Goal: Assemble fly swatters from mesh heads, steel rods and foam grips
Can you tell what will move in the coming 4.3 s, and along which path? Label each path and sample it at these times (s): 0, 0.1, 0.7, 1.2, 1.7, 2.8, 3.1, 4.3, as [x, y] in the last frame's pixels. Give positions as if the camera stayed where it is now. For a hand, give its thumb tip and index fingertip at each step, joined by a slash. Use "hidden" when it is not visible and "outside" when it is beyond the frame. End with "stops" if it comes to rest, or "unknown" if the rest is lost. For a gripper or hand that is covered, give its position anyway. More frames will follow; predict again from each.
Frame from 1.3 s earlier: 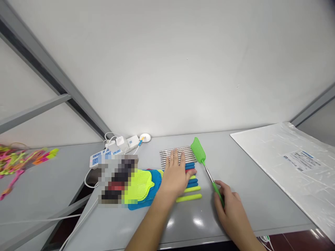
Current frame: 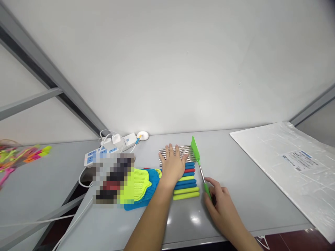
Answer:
green mesh swatter head: [195, 149] [195, 149] [195, 149] [194, 149] [197, 151] [217, 149] [212, 147] [72, 244]
telescopic steel rod: [202, 174] [201, 173] [202, 173] [201, 173] [203, 176] [217, 177] [219, 181] [198, 206]
green foam grip: [207, 191] [207, 191] [207, 190] [207, 190] [208, 194] [219, 205] [225, 200] hidden
left hand: [186, 154]/[177, 145] [185, 153]/[176, 145] [173, 146]/[163, 143] [176, 148]/[172, 146] [184, 165]/[180, 152] [185, 207]/[186, 190] [163, 204]/[163, 194] outside/[76, 238]
right hand: [206, 193]/[204, 180] [206, 194]/[204, 180] [206, 192]/[205, 180] [207, 191]/[204, 180] [208, 197]/[206, 183] [218, 200]/[218, 183] [225, 203]/[221, 190] [195, 217]/[198, 219]

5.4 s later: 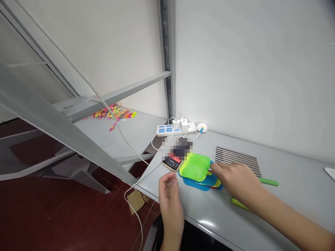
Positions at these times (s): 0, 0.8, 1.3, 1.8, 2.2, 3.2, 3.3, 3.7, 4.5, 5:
telescopic steel rod: [211, 171] [228, 177] outside outside outside [280, 174] [277, 168] [280, 160] [270, 163] [316, 189]
green foam grip: [267, 182] [311, 218] outside outside outside [276, 198] [274, 193] [279, 191] [272, 190] [295, 212]
right hand: [227, 173]/[219, 175] [230, 183]/[235, 194] outside outside outside [289, 149]/[292, 165] [285, 144]/[289, 160] [296, 133]/[300, 153] [283, 138]/[287, 158] outside

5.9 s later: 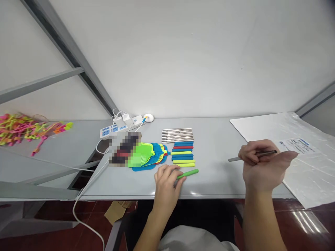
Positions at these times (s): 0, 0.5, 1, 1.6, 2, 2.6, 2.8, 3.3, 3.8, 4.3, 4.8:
telescopic steel rod: [253, 155] [228, 161] [170, 121] [176, 130] stops
left hand: [183, 177]/[184, 176] [177, 171]/[178, 167] [179, 172]/[181, 165] [185, 174]/[181, 168] [183, 173]/[181, 168] [178, 171]/[181, 165] [179, 170]/[181, 165] [136, 176]/[139, 178] [129, 176]/[130, 178] [118, 179]/[123, 178] [120, 178]/[123, 177]
right hand: [294, 148]/[249, 151] [230, 143]/[228, 148] [171, 121]/[165, 121] [167, 127]/[166, 130] [169, 127]/[167, 132] [192, 133]/[191, 127] [206, 149]/[209, 137] [203, 173]/[211, 162] [204, 177]/[207, 165] [247, 175]/[247, 168] [241, 172]/[240, 165]

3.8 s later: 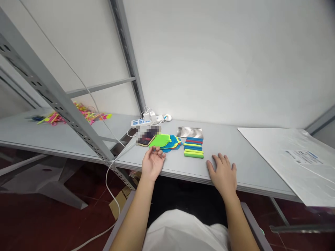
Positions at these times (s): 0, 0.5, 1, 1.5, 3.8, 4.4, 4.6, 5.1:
telescopic steel rod: [190, 128] [190, 128] [190, 128] [190, 128] [188, 118] [221, 145] [237, 158] [228, 151]
green foam grip: [194, 155] [194, 155] [194, 155] [194, 155] [194, 155] [194, 155] [193, 155] [194, 163]
left hand: [153, 148]/[154, 149] [145, 148]/[150, 147] [147, 148]/[149, 146] [157, 146]/[166, 139] [191, 162]/[190, 157] [184, 158]/[185, 154] [186, 159]/[187, 154] [189, 161]/[187, 157]
right hand: [209, 162]/[213, 157] [247, 165]/[248, 161] [242, 162]/[242, 158] [237, 157]/[232, 151] [186, 116]/[186, 116] unknown

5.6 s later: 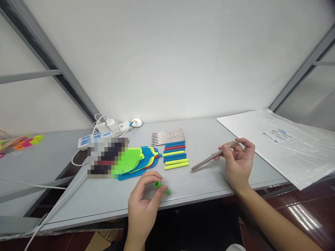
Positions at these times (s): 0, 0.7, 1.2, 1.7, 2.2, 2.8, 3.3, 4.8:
green mesh swatter head: [128, 160] [128, 160] [128, 160] [128, 160] [128, 160] [128, 160] [128, 160] [230, 132]
telescopic steel rod: [215, 155] [205, 161] [203, 164] [203, 152] [167, 176] [169, 176] [164, 180] [144, 171]
green foam grip: [162, 188] [174, 181] [173, 181] [169, 169] [121, 187] [146, 179] [146, 184] [129, 198]
left hand: [163, 184]/[161, 183] [177, 181]/[180, 180] [175, 181]/[178, 177] [170, 173]/[174, 166] [88, 172]/[113, 163] [121, 161]/[148, 161] [131, 166]/[148, 170] [132, 191]/[140, 189]
right hand: [224, 147]/[237, 141] [216, 150]/[225, 145] [215, 155]/[225, 151] [214, 145]/[224, 139] [176, 177]/[182, 174] [179, 178]/[171, 177] [174, 181]/[166, 180] [227, 150]/[230, 151]

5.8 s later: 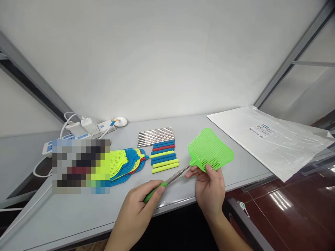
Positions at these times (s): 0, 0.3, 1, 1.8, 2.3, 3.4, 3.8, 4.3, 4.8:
green mesh swatter head: [210, 150] [213, 153] [211, 157] [216, 156] [222, 157] [191, 145] [203, 139] [220, 133] [230, 148]
telescopic steel rod: [177, 175] [177, 175] [175, 181] [182, 181] [185, 174] [156, 162] [144, 162] [167, 163] [172, 165]
green foam grip: [155, 192] [155, 192] [152, 196] [156, 199] [155, 188] [105, 183] [26, 202] [62, 203] [68, 194]
left hand: [162, 189]/[165, 182] [163, 191]/[165, 184] [160, 194]/[165, 190] [161, 198]/[164, 179] [132, 173]/[143, 185] [152, 151]/[153, 172] [106, 163]/[107, 192] [117, 164]/[125, 190] [139, 158]/[138, 184]
right hand: [206, 165]/[203, 165] [205, 167]/[203, 172] [194, 169]/[195, 185] [201, 164]/[197, 176] [202, 163]/[203, 181] [160, 150]/[164, 169] [186, 141]/[194, 161] [181, 146]/[186, 168] [168, 153]/[176, 176]

